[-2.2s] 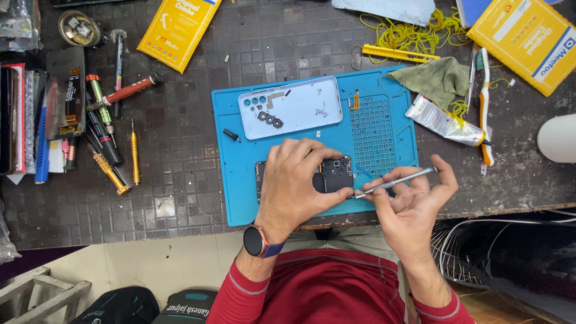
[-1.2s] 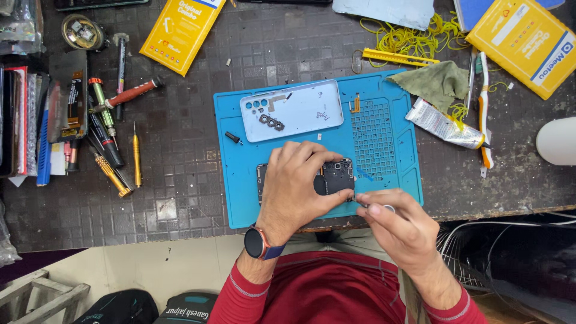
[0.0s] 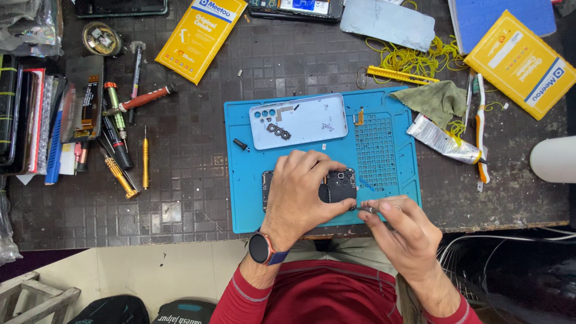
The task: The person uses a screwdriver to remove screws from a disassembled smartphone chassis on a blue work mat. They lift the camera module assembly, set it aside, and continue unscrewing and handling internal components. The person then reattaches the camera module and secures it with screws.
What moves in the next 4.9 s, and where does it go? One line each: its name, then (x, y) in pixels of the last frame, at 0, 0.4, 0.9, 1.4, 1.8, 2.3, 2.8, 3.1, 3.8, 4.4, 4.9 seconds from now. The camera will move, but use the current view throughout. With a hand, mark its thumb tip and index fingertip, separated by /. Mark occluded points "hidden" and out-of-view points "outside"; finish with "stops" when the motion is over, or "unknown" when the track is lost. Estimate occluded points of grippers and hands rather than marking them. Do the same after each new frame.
silver precision screwdriver: (369, 210) (370, 211) (370, 210) (370, 210) (368, 211) (424, 202) (438, 203) (440, 202) (439, 198) (397, 116) (406, 103)
left hand: (351, 205)/(341, 171) (351, 205)/(340, 171) (352, 205)/(340, 171) (352, 205)/(341, 170) (353, 205)/(341, 170) (324, 220)/(321, 167) (328, 210)/(318, 169) (329, 203)/(315, 177) (332, 208)/(317, 171) (335, 207)/(318, 170) (315, 124)/(309, 109)
right hand: (363, 212)/(384, 198) (362, 211)/(388, 202) (359, 211)/(382, 200) (358, 213)/(385, 201) (363, 211)/(381, 196) (409, 205)/(465, 187) (419, 203)/(482, 192) (421, 202)/(484, 190) (422, 199)/(498, 182) (382, 122)/(441, 89) (392, 105)/(447, 83)

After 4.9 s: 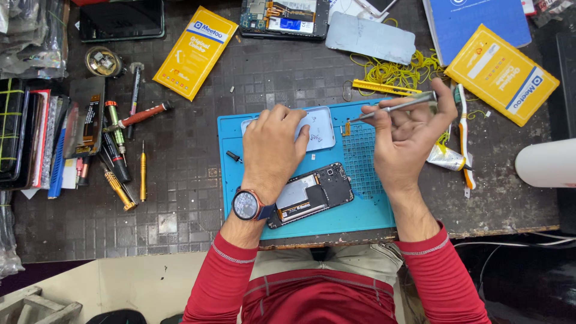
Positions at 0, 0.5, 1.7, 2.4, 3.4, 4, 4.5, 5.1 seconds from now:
silver precision screwdriver: (392, 108) (349, 110) (385, 179) (370, 187) (369, 188) (372, 191) (371, 197) (374, 196)
left hand: (308, 129)/(301, 115) (306, 128)/(302, 114) (331, 161)/(338, 154) (327, 172)/(347, 167) stops
right hand: (380, 109)/(429, 88) (348, 109)/(368, 109) (371, 187)/(415, 155) (360, 194)/(398, 158) (358, 194)/(396, 159) (359, 197)/(401, 166) (357, 201)/(398, 177) (359, 201)/(401, 177)

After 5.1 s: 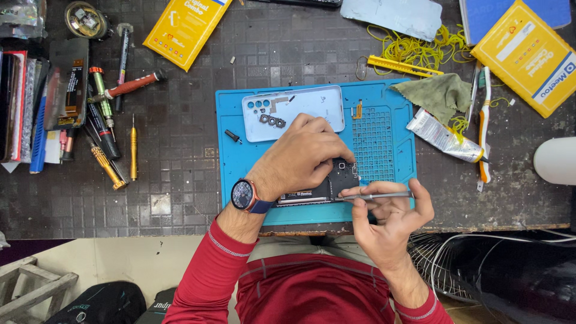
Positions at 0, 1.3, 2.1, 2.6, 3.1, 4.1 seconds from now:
silver precision screwdriver: (374, 196) (397, 189) (395, 194) (383, 209) (364, 206) (346, 211)
left hand: (327, 164)/(348, 161) (340, 193)/(338, 189) (340, 191)/(339, 186) (326, 178)/(343, 176) (317, 159)/(321, 168) (300, 147)/(308, 157)
right hand: (358, 199)/(406, 179) (380, 188)/(441, 173) (376, 190)/(438, 188) (363, 204)/(421, 208) (352, 203)/(398, 204) (344, 215)/(355, 210)

